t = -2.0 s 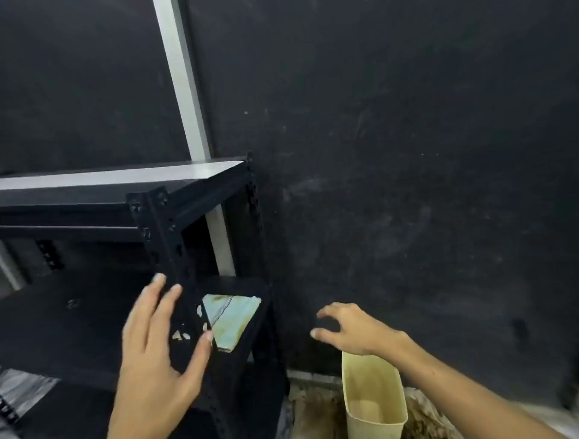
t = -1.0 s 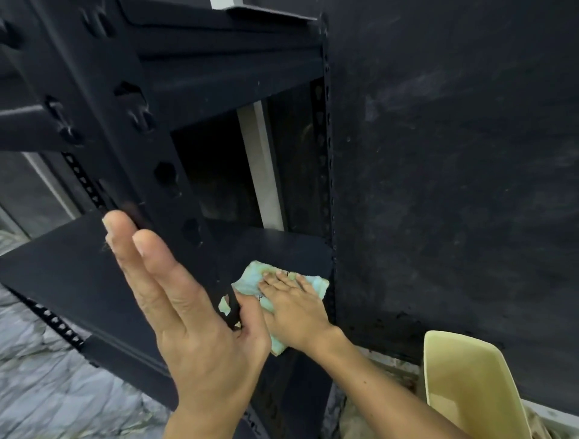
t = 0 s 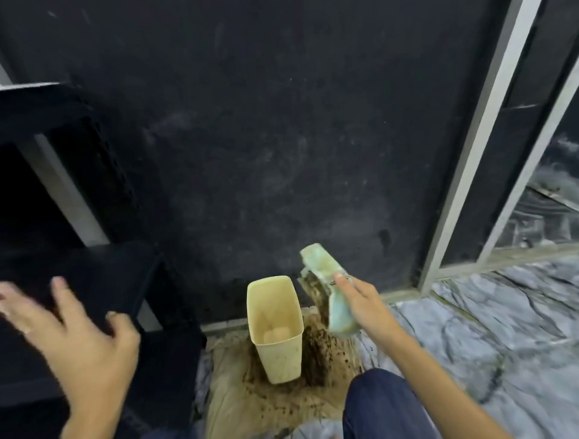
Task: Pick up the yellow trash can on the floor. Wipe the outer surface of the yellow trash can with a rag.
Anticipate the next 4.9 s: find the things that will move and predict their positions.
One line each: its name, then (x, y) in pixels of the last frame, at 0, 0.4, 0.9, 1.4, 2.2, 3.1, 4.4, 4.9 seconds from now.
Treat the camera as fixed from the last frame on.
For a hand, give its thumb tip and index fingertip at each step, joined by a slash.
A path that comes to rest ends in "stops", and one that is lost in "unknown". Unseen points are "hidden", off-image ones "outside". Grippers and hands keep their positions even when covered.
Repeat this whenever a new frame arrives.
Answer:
stained light blue-green rag: (326, 286) (350, 294) (332, 324) (318, 315) (283, 302) (290, 302) (312, 326) (296, 317)
yellow plastic trash can: (276, 328) (273, 316) (260, 323) (258, 324) (276, 336) (268, 337) (269, 341) (264, 340)
left hand: (110, 306)/(48, 284) (309, 313)/(292, 313) (291, 317)/(285, 315) (285, 318)/(283, 317) (264, 323)/(277, 327) (259, 319)/(265, 324) (261, 320)/(265, 331) (247, 276)/(249, 298)
right hand: (336, 274)/(329, 292) (372, 295)/(356, 293) (346, 331)/(329, 332) (335, 328)/(325, 326) (269, 323)/(269, 307) (287, 316)/(285, 312) (312, 346)/(314, 340) (295, 340)/(304, 333)

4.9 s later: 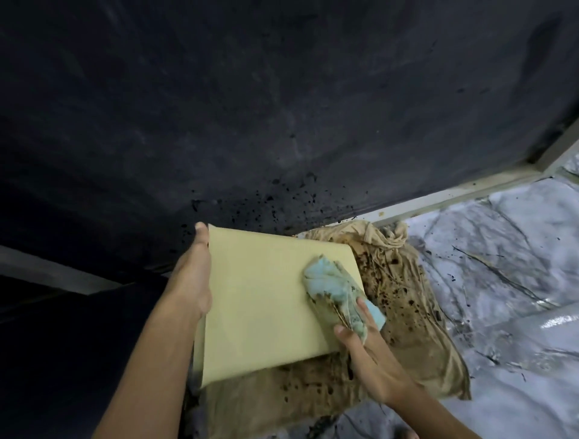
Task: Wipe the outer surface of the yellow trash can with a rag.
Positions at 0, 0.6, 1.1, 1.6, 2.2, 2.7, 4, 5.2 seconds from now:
stained light blue-green rag: (335, 291) (351, 279) (341, 262) (292, 271) (394, 257) (399, 254) (300, 286) (327, 288)
yellow plastic trash can: (271, 300) (294, 320) (302, 315) (313, 304) (310, 316) (304, 319) (286, 304) (283, 310)
left hand: (195, 203)/(226, 238) (264, 311)/(260, 305) (263, 318)/(265, 306) (272, 308)/(279, 299) (248, 270)/(267, 289) (291, 348)/(283, 328) (271, 314)/(273, 307) (258, 321)/(265, 308)
right hand: (333, 320)/(345, 288) (337, 301)/(319, 276) (330, 276)/(323, 245) (275, 291)/(266, 252) (405, 258)/(403, 287) (417, 276)/(381, 293) (284, 306)/(272, 279) (314, 311)/(309, 275)

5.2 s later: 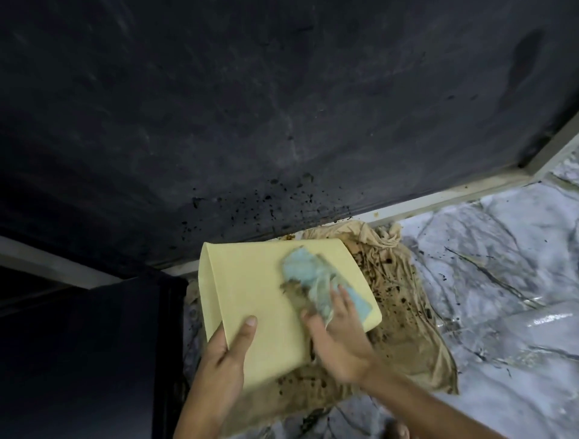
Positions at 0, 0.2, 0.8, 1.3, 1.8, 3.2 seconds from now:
stained light blue-green rag: (318, 283) (341, 254) (345, 251) (417, 256) (280, 256) (350, 249)
yellow plastic trash can: (276, 303) (279, 302) (282, 312) (289, 290) (294, 296) (291, 299)
left hand: (252, 312)/(259, 301) (257, 306)/(261, 299) (262, 309)/(260, 296) (259, 270)/(272, 277) (270, 293)/(276, 283) (273, 301)/(269, 298)
right hand: (305, 304)/(302, 271) (333, 264)/(325, 283) (344, 260)/(337, 277) (427, 254)/(397, 255) (262, 256)/(245, 238) (329, 257)/(318, 243)

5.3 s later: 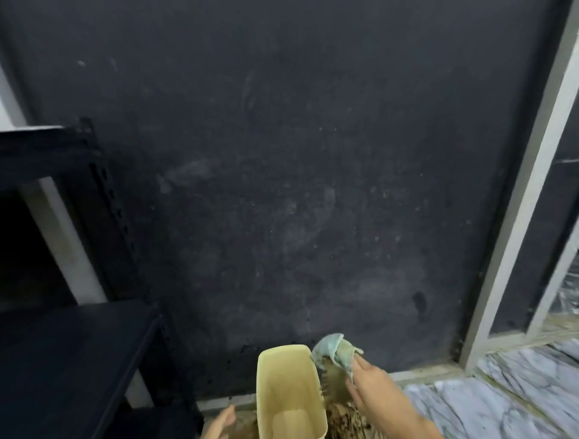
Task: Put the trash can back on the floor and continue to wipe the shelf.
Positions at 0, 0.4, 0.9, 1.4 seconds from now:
stained light blue-green rag: (334, 362) (322, 378) (280, 372) (117, 319)
right hand: (347, 373)/(340, 352) (357, 384)/(323, 337) (300, 369)/(277, 322) (131, 307)/(123, 262)

